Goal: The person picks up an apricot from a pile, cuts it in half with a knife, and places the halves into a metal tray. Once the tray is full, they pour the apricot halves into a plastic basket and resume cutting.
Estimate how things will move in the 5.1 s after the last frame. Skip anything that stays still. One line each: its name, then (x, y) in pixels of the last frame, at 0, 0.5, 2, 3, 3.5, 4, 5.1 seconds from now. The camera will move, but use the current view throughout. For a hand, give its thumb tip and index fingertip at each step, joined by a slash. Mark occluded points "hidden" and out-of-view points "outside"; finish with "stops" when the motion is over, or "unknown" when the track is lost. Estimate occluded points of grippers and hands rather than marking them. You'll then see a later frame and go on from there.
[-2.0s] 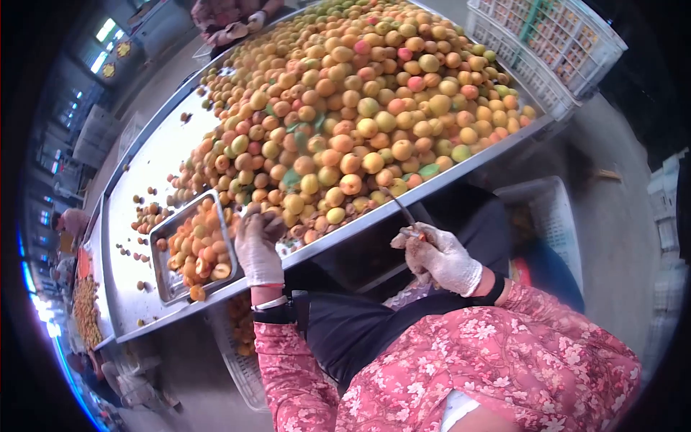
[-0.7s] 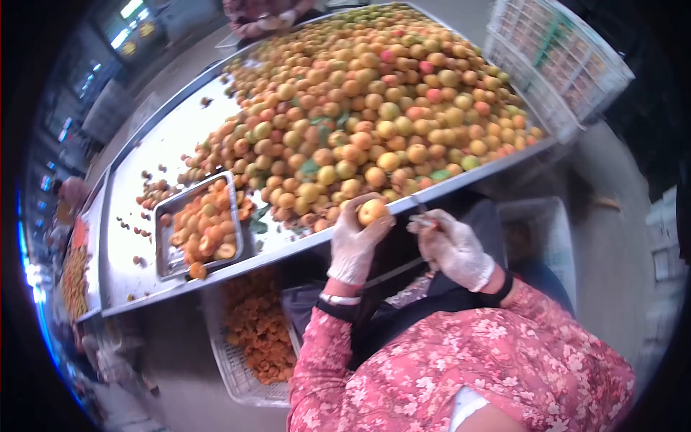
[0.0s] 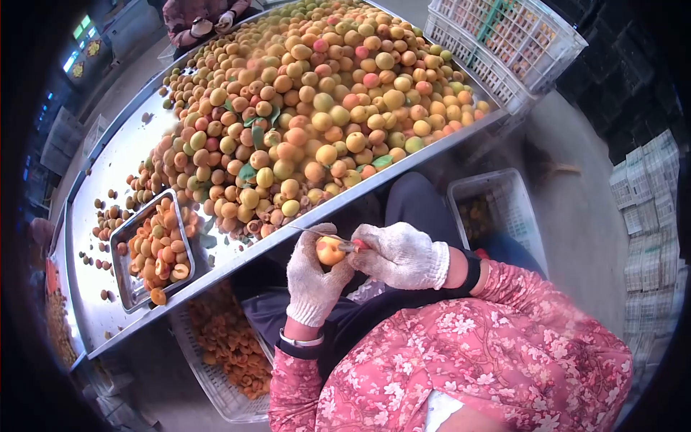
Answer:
curved knife with red handle: (341, 242) (377, 242) (390, 255) (368, 234) (385, 231) (377, 257) (360, 240)
yellow-orange apricot: (330, 249) (363, 247) (375, 259) (364, 255) (349, 246) (348, 249) (341, 224)
left hand: (354, 257)/(330, 233) (383, 250)/(364, 237) (391, 267)/(374, 246) (378, 260)/(363, 242) (377, 260)/(356, 226) (366, 261)/(350, 227) (316, 223)/(348, 204)
right hand: (353, 261)/(357, 250) (382, 256)/(383, 248) (397, 269)/(396, 262) (376, 246)/(376, 261) (389, 248)/(390, 256) (381, 277)/(388, 264) (359, 256)/(360, 244)

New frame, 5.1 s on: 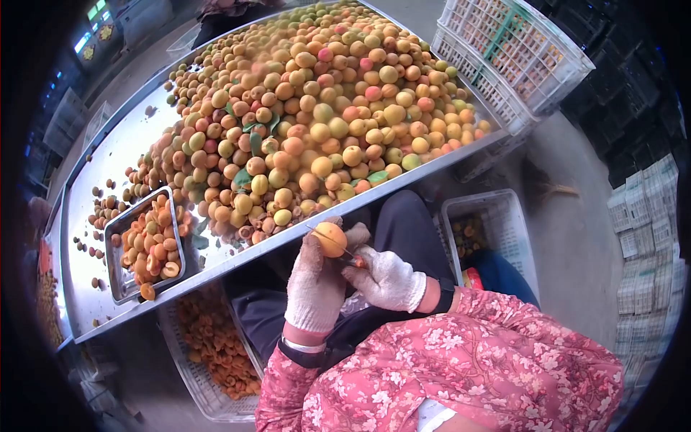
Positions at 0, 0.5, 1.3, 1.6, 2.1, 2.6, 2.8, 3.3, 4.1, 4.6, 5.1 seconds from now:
curved knife with red handle: (349, 256) (352, 256) (351, 256) (352, 256) (354, 254) (355, 254) (349, 256) (339, 265) (323, 244) (315, 253) (309, 261)
yellow-orange apricot: (329, 240) (328, 236) (329, 241) (329, 240) (337, 236) (339, 239) (333, 242) (327, 252) (332, 251) (325, 257) (322, 263)
left hand: (305, 237)/(339, 220) (303, 230)/(341, 219) (298, 237)/(334, 224) (328, 237)/(334, 222) (310, 228)/(353, 228) (345, 240)/(337, 218) (329, 237)/(333, 222) (323, 246)/(329, 236) (342, 248)/(340, 232) (334, 256)/(331, 240) (329, 267)/(327, 244)
right hand: (347, 272)/(349, 260) (348, 273)/(352, 257) (347, 275)/(350, 264) (346, 274)/(351, 260) (351, 273)/(359, 262) (350, 269)/(352, 250) (345, 271)/(346, 256) (336, 278)/(339, 288) (339, 269)/(343, 284) (336, 281)/(342, 294) (331, 289)/(331, 295)

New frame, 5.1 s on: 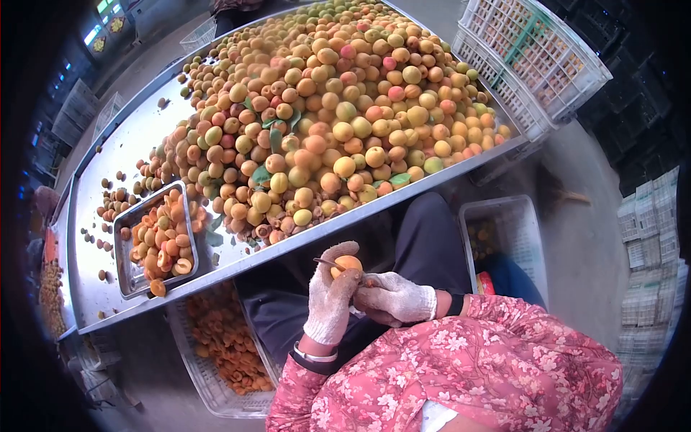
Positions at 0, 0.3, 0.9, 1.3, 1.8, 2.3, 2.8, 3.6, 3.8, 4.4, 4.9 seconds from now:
curved knife with red handle: (334, 266) (333, 271) (333, 270) (339, 265) (336, 263) (334, 264) (338, 261) (350, 277) (356, 273) (366, 258) (374, 238)
yellow-orange apricot: (347, 268) (349, 270) (347, 270) (349, 266) (347, 267) (346, 266) (350, 262) (347, 264) (348, 262) (354, 252) (356, 250)
right hand: (355, 294)/(354, 300) (357, 297)/(366, 310) (356, 304)/(354, 308) (355, 301)/(352, 298) (352, 298)/(346, 294) (353, 296)/(350, 296) (355, 297)/(351, 294) (353, 290)/(349, 241) (355, 288)/(349, 241) (363, 281)/(349, 253) (363, 257)/(351, 247)

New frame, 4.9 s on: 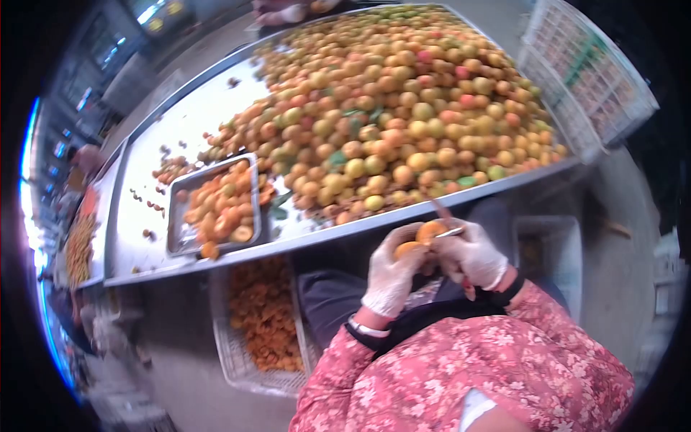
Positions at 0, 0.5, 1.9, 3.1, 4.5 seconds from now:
curved knife with red handle: (449, 224) (446, 220) (500, 186) (473, 213) (503, 185)
yellow-orange apricot: (431, 232) (426, 228) (424, 254) (422, 254) (437, 274)
apricot half: (408, 251) (242, 210) hidden hidden hidden
left hand: (421, 247)/(422, 233) (228, 214)/(232, 209) (435, 255)/(428, 240) (436, 249)/(428, 241) (460, 284)/(448, 263)
right hand: (437, 239)/(425, 230) (437, 223)/(436, 239) (468, 191)/(467, 154) (433, 224)/(443, 192) (493, 184)/(471, 196)

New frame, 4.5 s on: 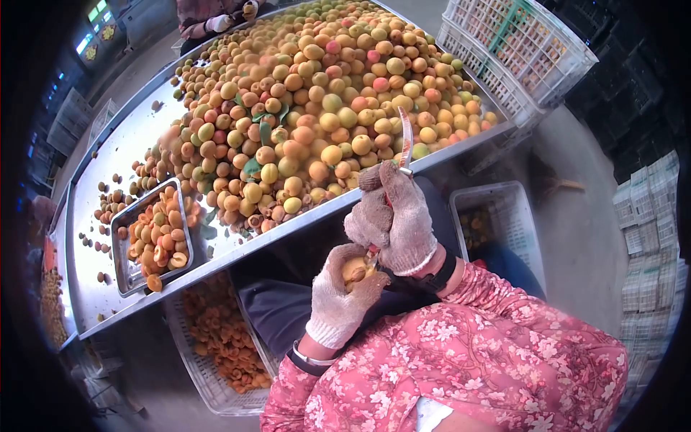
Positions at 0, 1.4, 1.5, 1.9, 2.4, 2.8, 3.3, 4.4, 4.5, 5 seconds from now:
curved knife with red handle: (404, 164) (359, 207) (361, 204) (350, 206) (324, 207) (341, 185) (386, 177) (324, 235) (327, 245) (332, 237)
yellow-orange apricot: (355, 270) (340, 255) (341, 250) (333, 241) (212, 234) hidden hidden hidden hidden hidden
orange apricot: hidden hidden hidden hidden hidden hidden hidden (304, 235) (306, 240) (310, 249)
left hand: (382, 276)/(365, 256) (295, 231)/(335, 218) (289, 228)/(337, 218) (310, 243)/(314, 228) (196, 229)/(204, 224) (191, 193)/(196, 185) (304, 143)/(306, 128) (274, 233)/(305, 215) (279, 236)/(301, 216) (297, 242)/(308, 231)
right hand: (392, 165)/(368, 183) (342, 246)/(338, 224) (346, 242)/(343, 224) (336, 235)/(338, 223) (312, 222)/(316, 228) (340, 203)/(336, 214) (382, 191)/(380, 198) (324, 254)/(333, 243) (324, 262)/(333, 247) (326, 258)/(328, 247)

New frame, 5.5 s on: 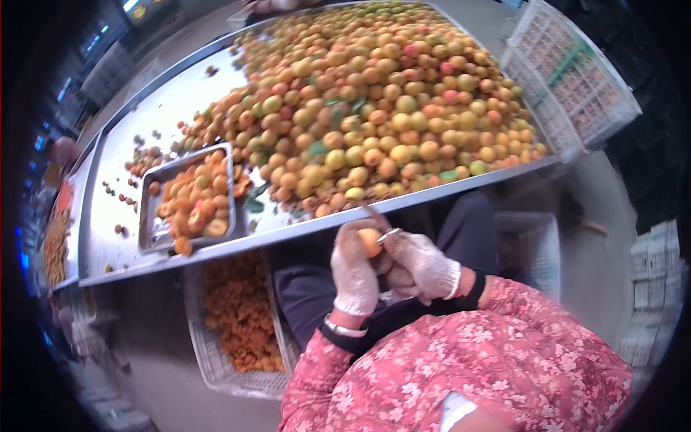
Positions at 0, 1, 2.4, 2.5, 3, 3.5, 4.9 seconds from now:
curved knife with red handle: (384, 229) (393, 244) (391, 237) (391, 238) (393, 237) (402, 249) (467, 170)
orange apricot: (368, 242) (372, 233) (374, 221) (373, 220) (386, 226) (392, 237) (400, 251)
left hand: (349, 233)/(370, 230) (342, 225)/(372, 213) (347, 208)/(385, 201) (346, 209)/(383, 201) (380, 222)/(384, 201) (399, 246)/(397, 214) (410, 249)/(407, 230)
right hand: (389, 237)/(384, 260) (392, 265)/(392, 249) (389, 257)/(396, 233) (389, 256)/(397, 231) (394, 255)/(402, 237) (399, 263)/(400, 209) (432, 179)/(428, 172)

